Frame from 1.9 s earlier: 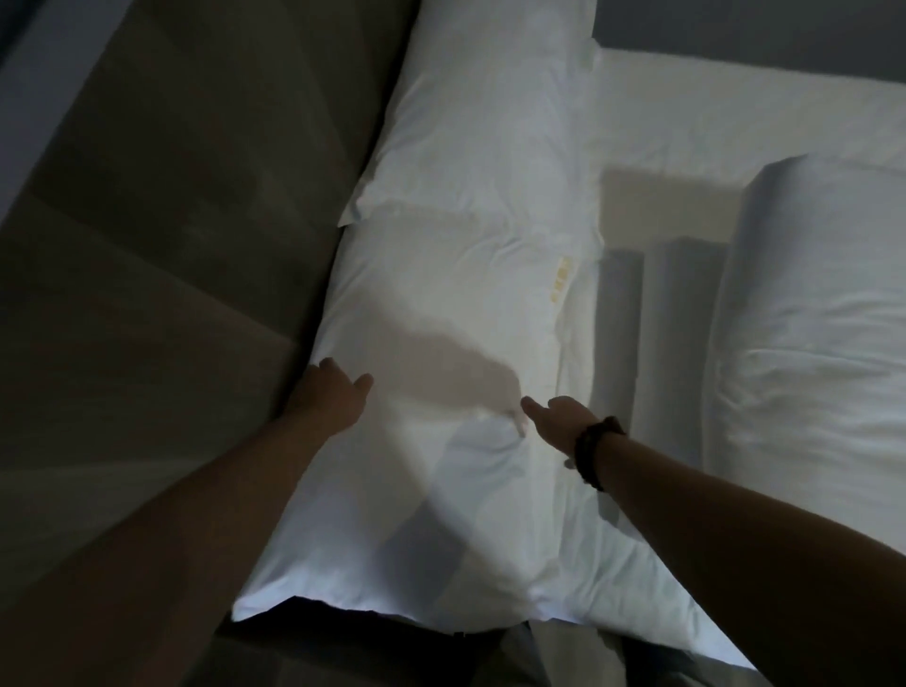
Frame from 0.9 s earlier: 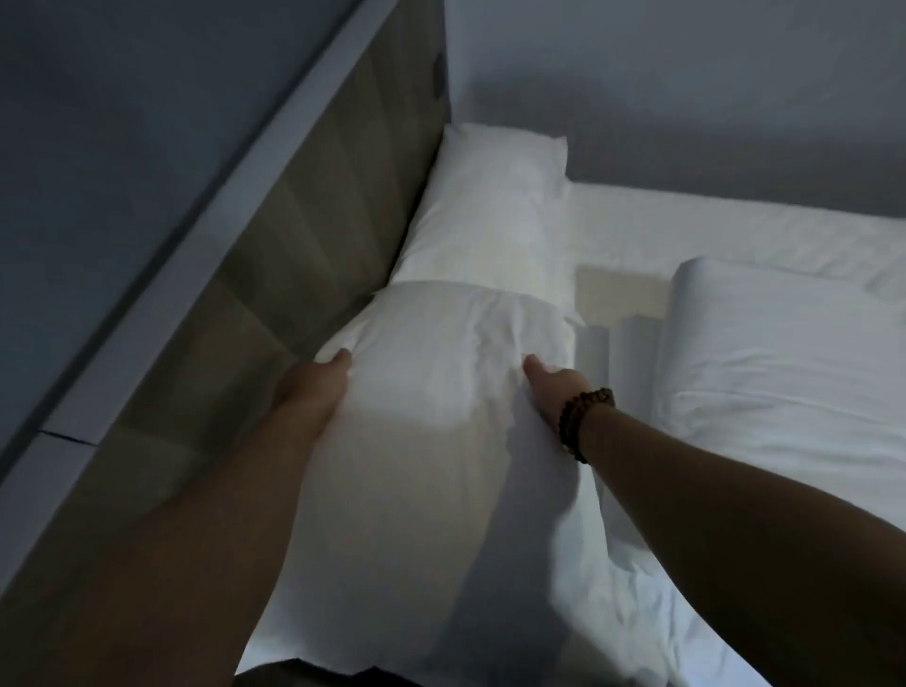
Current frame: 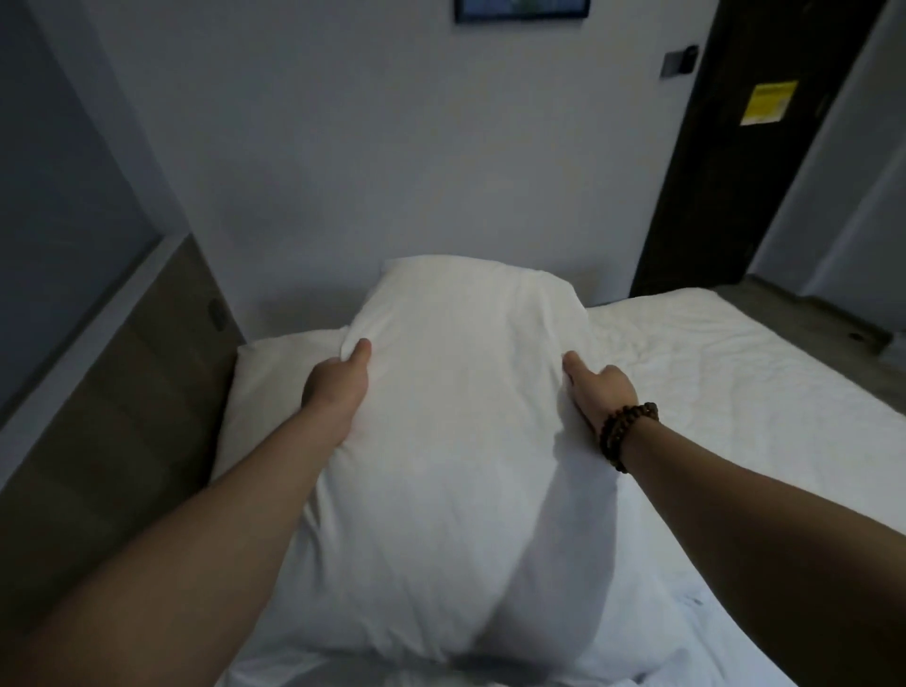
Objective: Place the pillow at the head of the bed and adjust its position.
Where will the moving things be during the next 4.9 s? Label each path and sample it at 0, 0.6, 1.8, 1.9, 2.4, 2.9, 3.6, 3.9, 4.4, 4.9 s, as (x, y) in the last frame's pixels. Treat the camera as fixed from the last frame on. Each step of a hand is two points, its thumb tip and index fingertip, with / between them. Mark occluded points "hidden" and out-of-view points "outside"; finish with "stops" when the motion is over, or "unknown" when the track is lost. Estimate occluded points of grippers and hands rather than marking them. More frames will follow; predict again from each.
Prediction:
white pillow: (467, 460) (663, 463) (754, 424) stops
white pillow: (276, 397) (276, 397) (276, 397) (276, 397) (276, 397) (276, 397) (276, 397) (302, 435) (301, 448) (332, 557)
left hand: (364, 339)/(354, 372) (602, 340)/(591, 365) (692, 411)/(699, 413) (665, 413)/(672, 414) (452, 455)/(462, 457) (299, 520)/(306, 522) (298, 483)/(308, 492) (294, 484)/(302, 493) (299, 514)/(309, 517) outside
right hand: (572, 352)/(588, 377) (808, 386)/(814, 408) (783, 405)/(775, 407) (747, 402)/(738, 405) (544, 424)/(540, 421) (391, 492)/(399, 492) (368, 567)/(389, 546) (365, 555)/(383, 544) (351, 489)/(373, 512) (397, 569)/(404, 586)

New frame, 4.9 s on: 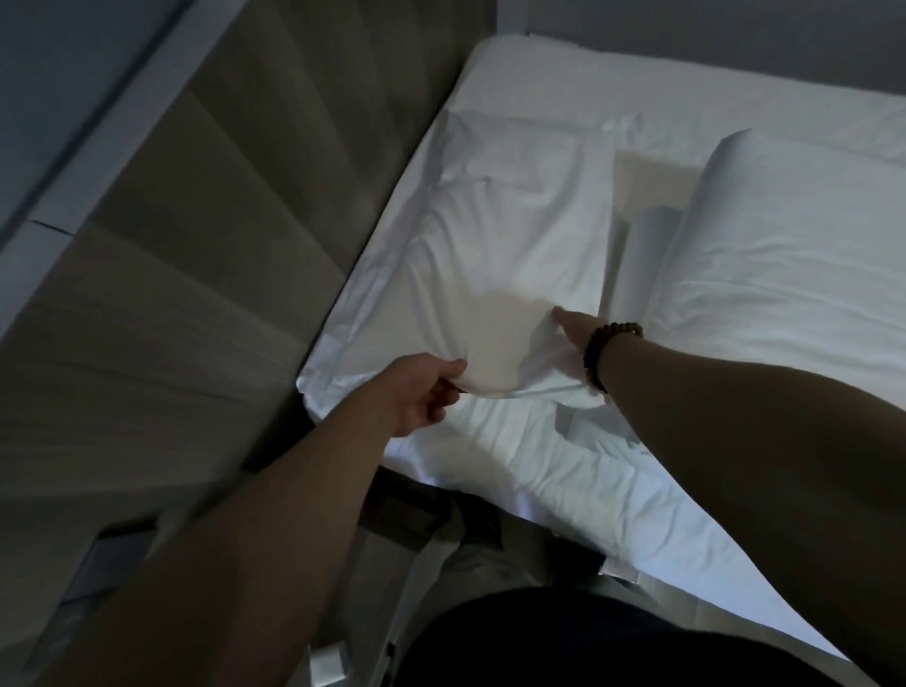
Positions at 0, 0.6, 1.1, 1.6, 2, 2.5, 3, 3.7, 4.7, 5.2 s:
white pillow: (495, 262) (473, 261) (539, 272) (550, 333) (571, 304) (691, 184) (809, 240) outside outside outside
left hand: (466, 370)/(462, 378) (383, 288)/(361, 309) (418, 264)/(452, 315) (466, 186)/(474, 213) (551, 78)/(519, 116) outside outside outside outside outside
right hand: (557, 310)/(553, 328) (495, 233)/(526, 235) (597, 148)/(612, 134) (716, 204)/(683, 259) (779, 248)/(773, 275) outside outside outside outside outside

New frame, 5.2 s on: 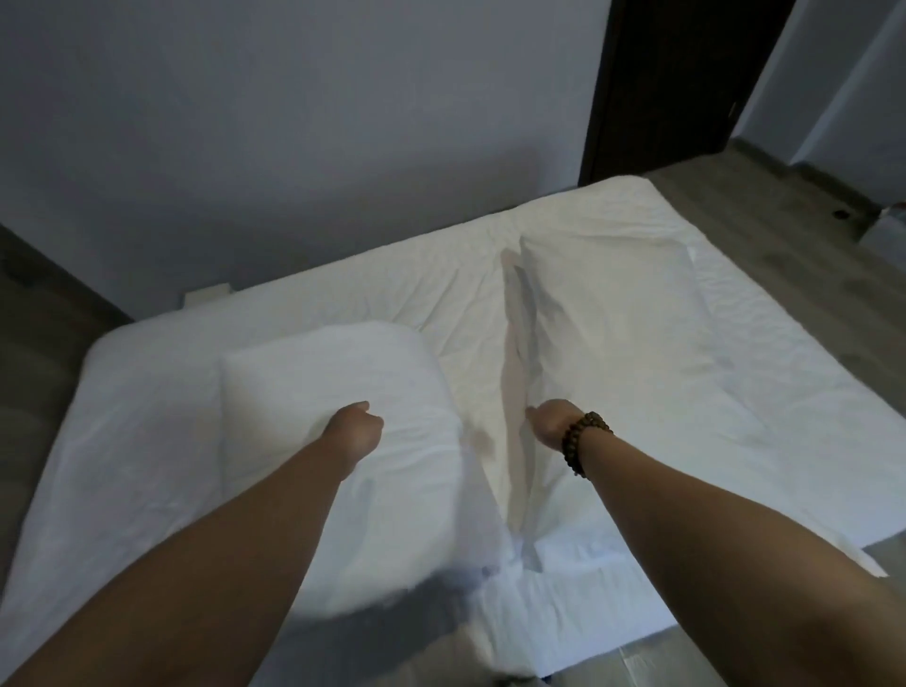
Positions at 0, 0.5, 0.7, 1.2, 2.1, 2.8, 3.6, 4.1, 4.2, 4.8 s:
folded white duvet: (361, 460) (361, 460) (361, 460) (361, 465) (386, 466) (179, 460) (172, 474) (137, 448) stops
left hand: (373, 422)/(366, 404) (243, 478)/(236, 492) (232, 481)/(233, 492) (226, 440)/(240, 484) (227, 458)/(237, 498) outside outside (38, 543)/(54, 547) (76, 523)/(54, 547) (475, 434)/(474, 441)
right hand: (532, 407)/(543, 427) (406, 440)/(423, 454) (390, 448)/(393, 473) (402, 393)/(441, 413) (393, 386)/(418, 427) (133, 415)/(174, 446) (25, 579)/(87, 533) (104, 531)/(158, 515) (163, 521)/(215, 510) (600, 447)/(632, 449)

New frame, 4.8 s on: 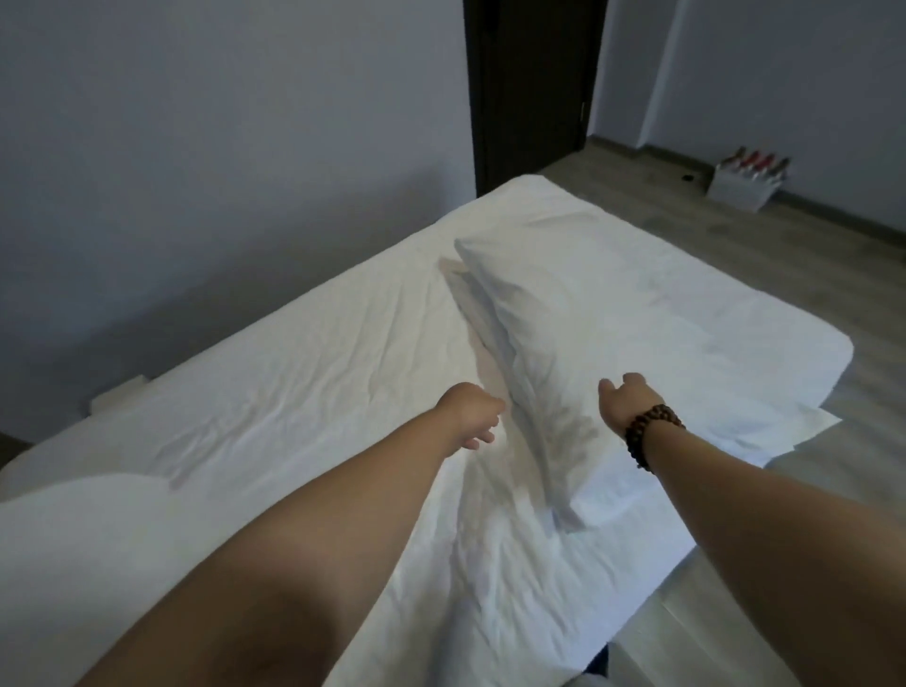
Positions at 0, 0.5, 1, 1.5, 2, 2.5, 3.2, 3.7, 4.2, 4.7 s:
white pillow: (609, 347) (609, 347) (591, 351) (591, 369) (478, 453) (173, 613) outside outside outside outside
left hand: (501, 404)/(499, 413) (566, 313)/(547, 341) (547, 287)/(513, 324) (529, 292)/(502, 312) (371, 350)/(354, 364) outside outside outside outside outside
right hand: (613, 379)/(635, 375) (682, 292)/(700, 296) (639, 276)/(659, 282) (639, 272)/(657, 276) (518, 314)/(535, 326) (218, 466)/(254, 441) outside outside outside outside

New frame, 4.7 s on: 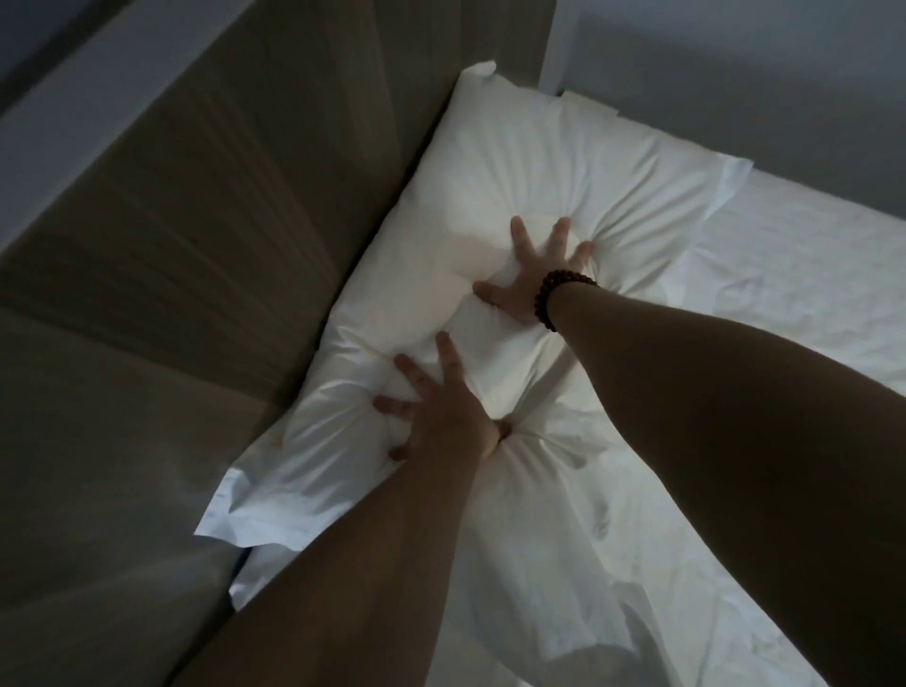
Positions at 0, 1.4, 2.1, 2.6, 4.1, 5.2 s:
white pillow: outside outside outside outside outside (801, 531)
white pillow: (488, 333) (406, 675) stops
left hand: (516, 417)/(437, 332) outside/(736, 680) outside outside outside (834, 107)/(652, 15)
right hand: (471, 288)/(518, 223) outside outside outside outside outside

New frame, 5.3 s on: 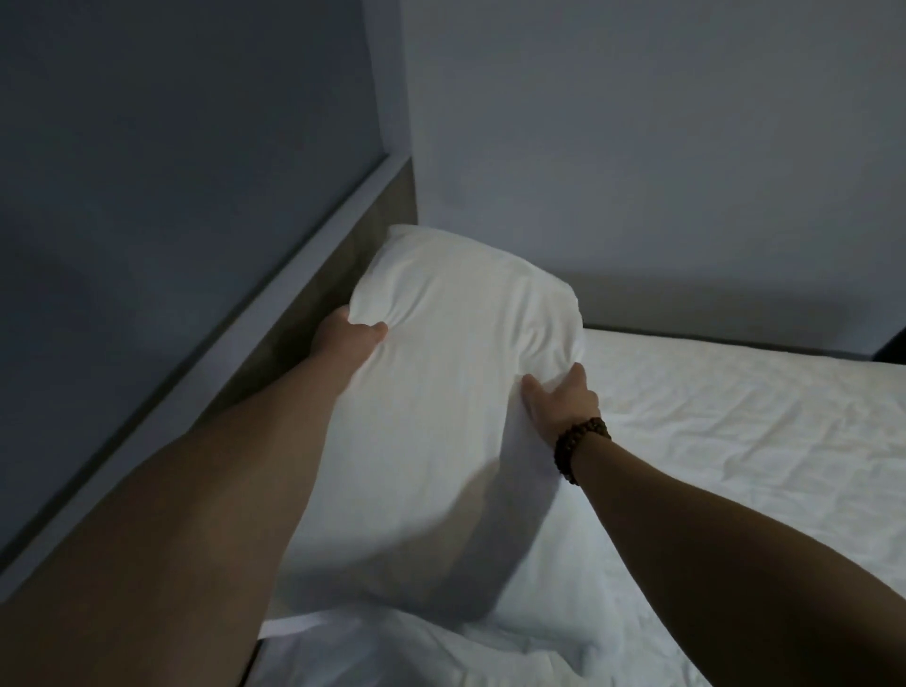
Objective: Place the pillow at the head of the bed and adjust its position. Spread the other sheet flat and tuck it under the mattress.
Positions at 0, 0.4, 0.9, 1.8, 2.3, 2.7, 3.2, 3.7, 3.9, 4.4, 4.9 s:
white pillow: (439, 425) (389, 431) (379, 427) (394, 419) (393, 417) (408, 407) (408, 407) hidden hidden hidden hidden
left hand: (386, 326)/(358, 316) (382, 404)/(330, 369) (414, 454)/(348, 393) (431, 458)/(382, 407) (431, 459)/(376, 405) (387, 416)/(374, 398) (655, 465)/(646, 454) outside outside unknown
right hand: (527, 374)/(566, 377) (420, 433)/(469, 389) (410, 367)/(429, 326) (382, 371)/(424, 339) (392, 365)/(424, 338) (418, 337)/(439, 317) (753, 487)/(773, 480) outside outside unknown

